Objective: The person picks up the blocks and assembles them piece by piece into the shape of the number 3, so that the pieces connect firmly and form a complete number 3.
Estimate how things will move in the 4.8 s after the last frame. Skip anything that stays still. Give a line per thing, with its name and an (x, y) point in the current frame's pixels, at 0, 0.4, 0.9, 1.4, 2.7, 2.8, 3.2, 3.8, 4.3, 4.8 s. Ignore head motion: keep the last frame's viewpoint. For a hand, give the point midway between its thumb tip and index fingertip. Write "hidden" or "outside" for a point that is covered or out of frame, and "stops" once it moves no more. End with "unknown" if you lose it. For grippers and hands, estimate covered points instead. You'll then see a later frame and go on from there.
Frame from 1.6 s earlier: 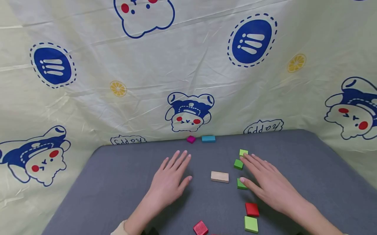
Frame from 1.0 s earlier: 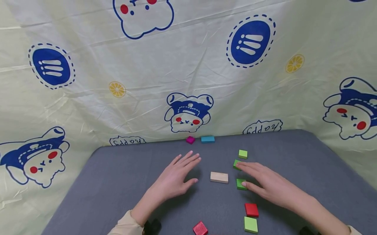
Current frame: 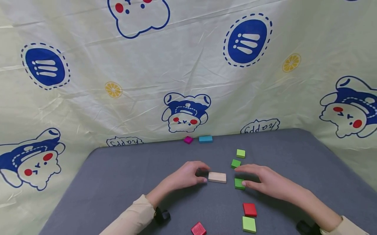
natural wood rectangular block: (217, 178) (217, 177) (215, 177) (205, 176) (196, 176) stops
green square block: (240, 184) (240, 184) (240, 184) (240, 184) (240, 184) (240, 184) (239, 183) (229, 181) (219, 177) (213, 176)
left hand: (215, 174) (220, 176) (217, 175) (208, 174) (199, 176) stops
right hand: (243, 176) (243, 176) (243, 175) (241, 177) (243, 181) (243, 182) (243, 183) (234, 179) (224, 176) (218, 174)

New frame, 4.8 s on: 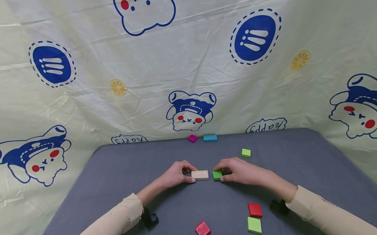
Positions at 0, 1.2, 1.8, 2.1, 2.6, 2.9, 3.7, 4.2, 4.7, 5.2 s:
green square block: (241, 163) (241, 163) (241, 163) (241, 163) (240, 164) (237, 164) (225, 165) (218, 165) (217, 165) (214, 166)
right hand: (223, 174) (219, 172) (239, 163) (245, 163) (243, 164) (241, 164) (230, 163) (223, 165) (222, 165) (220, 163)

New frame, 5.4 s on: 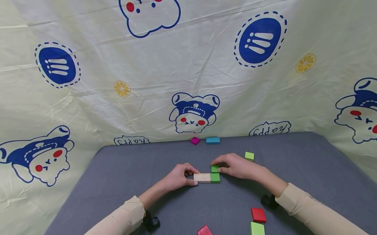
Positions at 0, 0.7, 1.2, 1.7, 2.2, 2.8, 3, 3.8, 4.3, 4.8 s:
red square block: (259, 215) (259, 215) (259, 215) (259, 215) (259, 215) (259, 215) (258, 215) (246, 207) (230, 199) (220, 191)
right hand: (221, 167) (220, 168) (220, 167) (231, 171) (243, 192) (258, 214) (260, 214) (248, 207) (234, 199) (224, 192)

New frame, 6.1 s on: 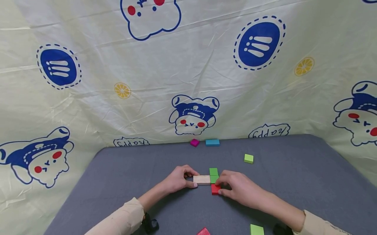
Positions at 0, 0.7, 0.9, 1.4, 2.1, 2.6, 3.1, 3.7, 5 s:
light green square block: (257, 231) (257, 231) (257, 231) (257, 231) (257, 231) (254, 229) (240, 221) (223, 205) (217, 200)
right hand: (222, 188) (223, 187) (225, 186) (237, 202) (259, 229) (257, 229) (243, 221) (226, 206) (223, 201)

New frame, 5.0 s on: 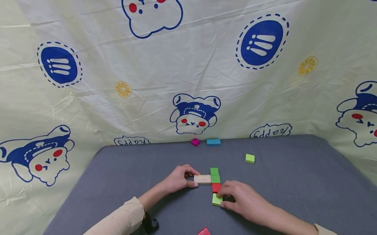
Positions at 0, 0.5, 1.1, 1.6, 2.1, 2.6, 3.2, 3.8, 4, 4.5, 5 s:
long red rectangular block: hidden hidden hidden hidden hidden hidden hidden hidden outside (215, 221) (205, 212)
left hand: (206, 179) (206, 179) (206, 179) (206, 179) (206, 177) (212, 198) (226, 234) unknown
right hand: (224, 201) (224, 200) (222, 183) stops

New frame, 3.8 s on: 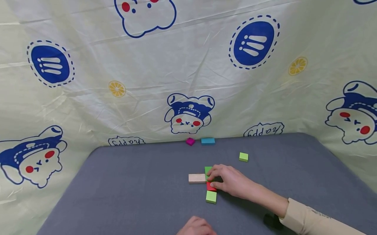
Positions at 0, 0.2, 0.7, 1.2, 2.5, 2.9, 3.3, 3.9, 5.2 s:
long red rectangular block: hidden (217, 232) (209, 219) (200, 210) stops
small pinkish-red square block: (199, 231) (199, 231) (199, 231) (199, 231) (199, 231) (199, 231) (199, 231) (197, 231) (181, 203)

